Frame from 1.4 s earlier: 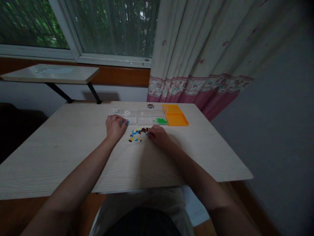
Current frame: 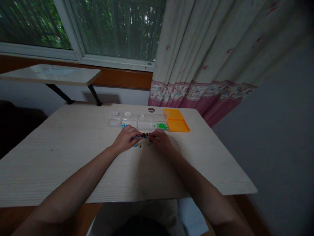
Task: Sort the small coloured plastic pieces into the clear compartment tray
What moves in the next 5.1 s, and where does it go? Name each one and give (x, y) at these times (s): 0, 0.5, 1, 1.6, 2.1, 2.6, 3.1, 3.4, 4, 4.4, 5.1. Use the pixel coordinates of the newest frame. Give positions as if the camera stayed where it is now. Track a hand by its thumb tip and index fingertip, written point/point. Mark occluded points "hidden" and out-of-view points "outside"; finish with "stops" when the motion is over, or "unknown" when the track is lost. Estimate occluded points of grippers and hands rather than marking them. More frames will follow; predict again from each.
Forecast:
small blue plastic piece: hidden hidden (142, 139) (140, 135) (139, 133) (140, 133) (139, 132) (139, 132) (126, 125) (127, 125) hidden
left hand: (141, 138)/(142, 135) (143, 140)/(146, 136) (142, 140)/(144, 138) (140, 136)/(140, 135) (139, 134)/(138, 133) (139, 134)/(138, 133) (139, 133)/(138, 133) (138, 133)/(137, 132) (126, 125)/(124, 125) (126, 126)/(125, 125) (133, 129)/(134, 127)

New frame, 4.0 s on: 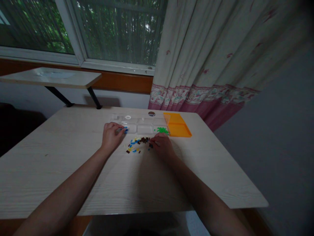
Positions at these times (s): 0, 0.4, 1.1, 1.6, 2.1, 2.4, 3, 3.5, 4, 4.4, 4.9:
small blue plastic piece: hidden hidden hidden hidden hidden (144, 145) (142, 143) (129, 129) stops
left hand: (125, 129)/(124, 128) (126, 130)/(124, 129) (132, 134)/(134, 131) (140, 144)/(143, 142) (142, 148)/(144, 144) (142, 147)/(144, 145) (141, 145)/(142, 144) (128, 130)/(128, 129) (128, 130)/(127, 130) stops
right hand: (151, 141)/(149, 141) (151, 142)/(149, 141) (150, 142)/(148, 142) (148, 142)/(146, 143) (146, 145)/(145, 146) (146, 145)/(145, 146) (146, 145)/(144, 145) (151, 142)/(149, 142) (151, 149)/(149, 148) (151, 149)/(149, 150) (150, 146)/(148, 148)

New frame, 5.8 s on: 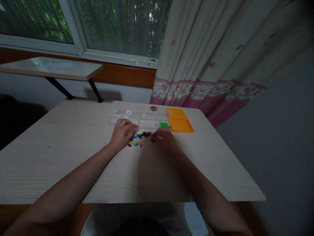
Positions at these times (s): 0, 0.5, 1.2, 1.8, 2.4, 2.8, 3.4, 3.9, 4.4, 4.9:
small blue plastic piece: hidden hidden hidden hidden (143, 136) (142, 134) (131, 124) (128, 123) stops
left hand: (135, 129)/(137, 126) (143, 140)/(145, 138) (144, 141)/(146, 138) (143, 138)/(145, 136) (142, 137)/(143, 136) (141, 136)/(142, 135) (131, 125)/(131, 125) (128, 122)/(128, 123) stops
right hand: (152, 136)/(152, 137) (149, 138)/(148, 139) (147, 139)/(146, 140) (148, 140)/(144, 137) (148, 142)/(142, 135) (147, 145)/(142, 135) (156, 134)/(150, 129) (155, 138)/(155, 138) (153, 141)/(153, 140) (153, 140)/(153, 139)

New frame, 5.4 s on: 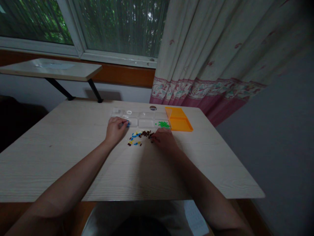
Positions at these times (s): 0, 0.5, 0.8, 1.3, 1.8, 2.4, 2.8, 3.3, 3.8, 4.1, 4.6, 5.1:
left hand: (128, 123)/(128, 123) (127, 123)/(128, 123) (128, 123)/(128, 123) (128, 123)/(128, 123) (127, 122)/(126, 122) (126, 122)/(125, 121) (126, 123)/(125, 121) (125, 123)/(126, 121) (131, 125)/(133, 123) (142, 137)/(145, 133) (142, 140)/(147, 136) (142, 140)/(146, 137)

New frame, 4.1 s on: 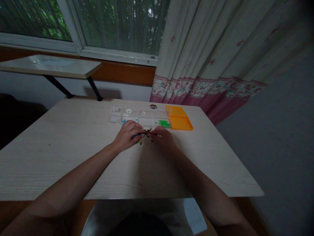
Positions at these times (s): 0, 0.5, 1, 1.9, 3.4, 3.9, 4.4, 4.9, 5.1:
left hand: (142, 136)/(145, 132) (143, 139)/(147, 135) (142, 139)/(146, 136) (136, 127)/(136, 126) (133, 123)/(133, 123) (133, 123)/(132, 123) (132, 123)/(132, 123) (130, 122)/(130, 122) (130, 122)/(130, 122)
right hand: (149, 135)/(148, 135) (148, 137)/(146, 137) (148, 136)/(146, 137) (151, 133)/(148, 135) (145, 136)/(144, 133) (145, 136)/(144, 134) (145, 137)/(142, 133) (146, 136)/(143, 135) (146, 137)/(144, 136)

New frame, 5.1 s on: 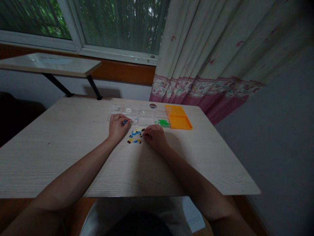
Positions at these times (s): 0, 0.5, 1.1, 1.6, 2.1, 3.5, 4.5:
small blue plastic piece: hidden hidden hidden hidden hidden (143, 130) (129, 119)
left hand: (130, 121)/(130, 121) (129, 120)/(128, 120) (125, 119)/(124, 119) (124, 119)/(125, 118) (137, 126)/(138, 124) (143, 132)/(143, 130) (128, 118)/(127, 119)
right hand: (145, 136)/(143, 135) (145, 136)/(144, 136) (150, 130)/(149, 131) (149, 131)/(149, 132) (150, 129)/(150, 130) (148, 129)/(144, 131) (148, 132)/(143, 129)

